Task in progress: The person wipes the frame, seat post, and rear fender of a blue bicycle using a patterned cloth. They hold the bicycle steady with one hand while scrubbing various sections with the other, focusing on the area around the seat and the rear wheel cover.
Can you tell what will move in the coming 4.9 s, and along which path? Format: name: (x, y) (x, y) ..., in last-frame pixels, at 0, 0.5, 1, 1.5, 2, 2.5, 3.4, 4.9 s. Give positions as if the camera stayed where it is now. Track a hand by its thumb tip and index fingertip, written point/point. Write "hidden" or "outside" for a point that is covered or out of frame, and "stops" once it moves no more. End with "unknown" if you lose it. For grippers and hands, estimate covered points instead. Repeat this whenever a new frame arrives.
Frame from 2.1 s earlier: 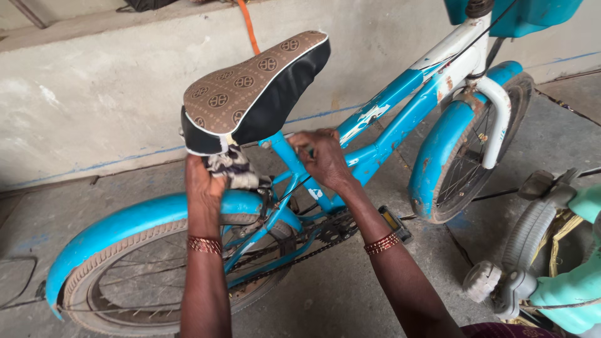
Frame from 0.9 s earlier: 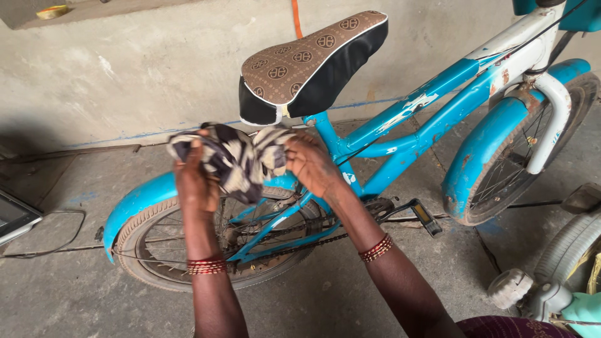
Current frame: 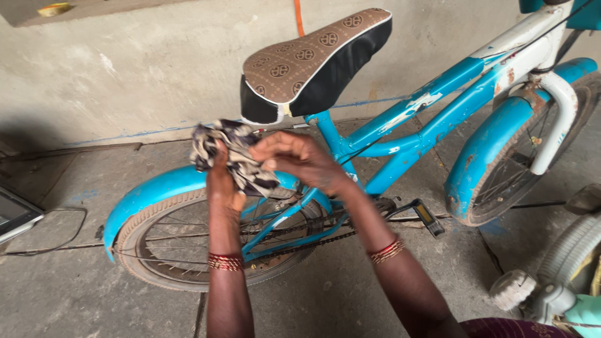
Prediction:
purple and cream patterned cloth: (233, 156) (216, 40) (248, 28) (297, 32) (352, 37) (297, 61) (269, 87) (264, 98)
left hand: (220, 145)/(237, 141) (234, 46)/(228, 28) (280, 33)/(265, 38) (343, 18)/(323, 20) (361, 27)/(342, 24) (307, 92)/(303, 57) (298, 108)/(268, 70) (297, 114)/(264, 87)
right hand: (265, 165)/(256, 150) (296, 137)/(313, 91) (301, 127)/(319, 89) (298, 124)/(314, 94) (306, 124)/(317, 92) (306, 125)/(321, 91) (306, 130)/(320, 95) (305, 131)/(320, 97)

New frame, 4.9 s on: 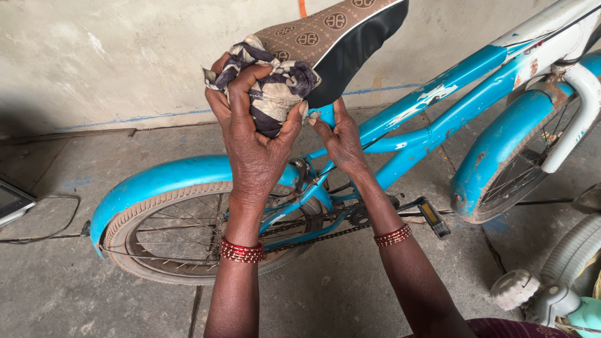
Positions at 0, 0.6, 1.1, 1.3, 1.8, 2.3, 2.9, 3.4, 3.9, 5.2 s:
purple and cream patterned cloth: (268, 86) (268, 88) (261, 107) (259, 119) (272, 127) (302, 135) (311, 130) (307, 138) (302, 129) (318, 153)
left hand: (304, 105)/(268, 73) (304, 108)/(270, 75) (290, 121)/(254, 93) (289, 123)/(249, 105) (271, 121)/(245, 114) (304, 125)/(292, 107) (314, 117)/(301, 101) (313, 129)/(304, 112) (277, 109)/(283, 100) (308, 132)/(320, 131)
right hand: (310, 122)/(327, 86) (324, 116)/(325, 84) (326, 107)/(328, 84) (327, 108)/(326, 86) (328, 108)/(324, 101) (336, 116)/(333, 111) (336, 115)/(331, 112) (336, 116)/(332, 112) (331, 116)/(328, 111) (333, 116)/(331, 101)

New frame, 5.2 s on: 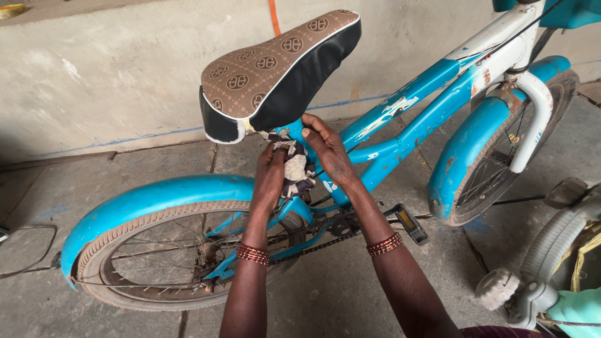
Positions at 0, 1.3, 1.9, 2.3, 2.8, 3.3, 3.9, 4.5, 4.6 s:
purple and cream patterned cloth: (294, 166) (295, 168) (305, 166) (299, 142) (312, 129) (321, 137) (315, 137) (383, 91) (433, 49)
left hand: (283, 147)/(295, 145) (275, 150)/(284, 139) (283, 154)/(299, 150) (272, 143)/(264, 127) (284, 146)/(275, 127) (288, 150)/(276, 126) (291, 155)/(267, 126) (305, 161)/(289, 140) (307, 163)/(297, 149)
right hand: (305, 131)/(303, 116) (305, 137)/(306, 117) (312, 167)/(303, 140) (307, 135)/(309, 110) (318, 103)/(318, 79) (303, 101)/(294, 107) (315, 119)/(315, 99) (394, 90)/(388, 69) (448, 34)/(451, 22)

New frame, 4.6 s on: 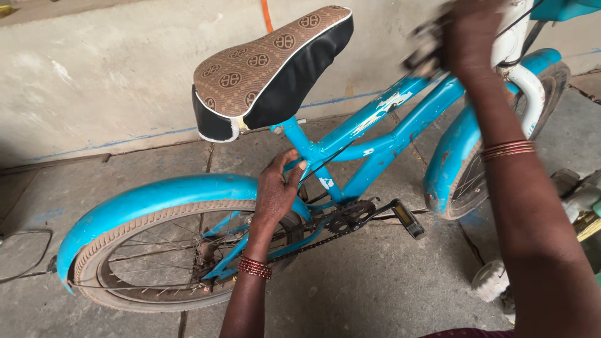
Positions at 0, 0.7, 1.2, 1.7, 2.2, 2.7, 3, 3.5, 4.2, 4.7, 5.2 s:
purple and cream patterned cloth: (427, 49) (427, 94) (350, 148) (472, 79) (363, 170) (327, 186) (327, 186) (325, 208) (322, 157) (310, 160) (319, 147)
left hand: (305, 165)/(295, 151) (306, 171)/(297, 155) (305, 171)/(298, 155) (306, 171)/(299, 156) (306, 171)/(299, 155) (303, 172)/(297, 157) (304, 173)/(298, 157) (304, 173)/(298, 158) (275, 158)/(291, 151) (266, 160)/(289, 148) (260, 164)/(251, 137)
right hand: (442, 34)/(444, 22) (434, 87)/(464, 82) (346, 157)/(370, 139) (485, 77)/(525, 63) (359, 175)/(387, 166) (325, 199)/(334, 188) (324, 200)/(336, 182) (327, 206)/(334, 193) (310, 180)/(299, 153) (311, 151)/(306, 122) (303, 111)/(301, 119)

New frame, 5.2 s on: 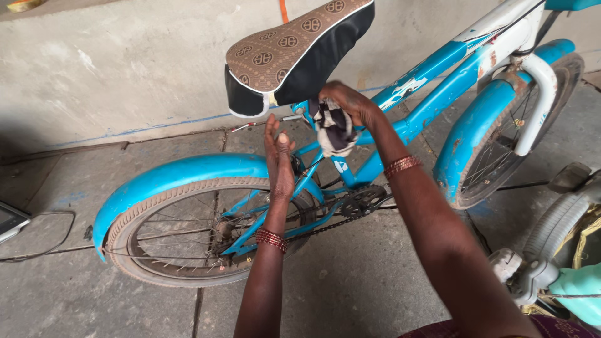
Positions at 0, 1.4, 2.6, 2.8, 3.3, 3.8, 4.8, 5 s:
purple and cream patterned cloth: (333, 129) (322, 137) (329, 125) (322, 124) (337, 153) (296, 153) (270, 143) (283, 137)
left hand: (281, 139)/(271, 116) (274, 139)/(262, 119) (277, 140)/(256, 121) (277, 140)/(265, 119) (280, 138)/(276, 118) (274, 143)/(265, 116) (272, 134)/(251, 119) (299, 143)/(274, 116)
right hand: (319, 93)/(317, 102) (324, 150)/(321, 96) (312, 99)/(311, 93) (324, 114)/(324, 89) (331, 156)/(321, 129) (287, 136)/(290, 117) (297, 158)/(296, 150) (299, 144)/(306, 134)

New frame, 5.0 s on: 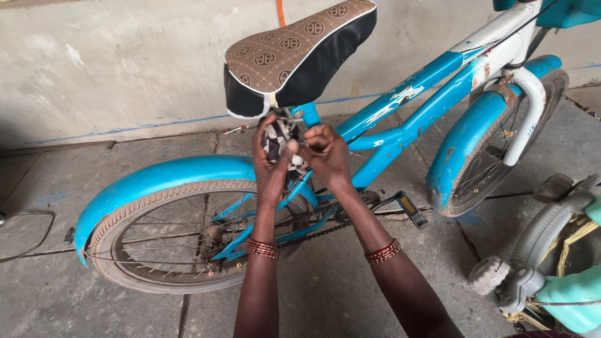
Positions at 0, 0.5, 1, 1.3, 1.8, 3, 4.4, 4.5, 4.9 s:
purple and cream patterned cloth: (281, 139) (284, 135) (300, 141) (300, 140) (292, 141) (285, 134) (292, 148) (301, 150) (302, 140)
left hand: (297, 146)/(272, 117) (299, 136)/(291, 123) (310, 146)/(302, 132) (311, 146)/(308, 132) (295, 146)/(286, 142) (283, 137)/(283, 116) (290, 152)/(280, 129) (302, 161)/(298, 137) (310, 149)/(303, 121)
right hand: (296, 147)/(304, 137) (333, 126)/(341, 114) (332, 131)/(331, 130) (334, 133)/(330, 131) (334, 133)/(331, 129) (337, 134)/(332, 128) (359, 116)/(355, 110) (365, 114)/(359, 108) (322, 153)/(313, 113)

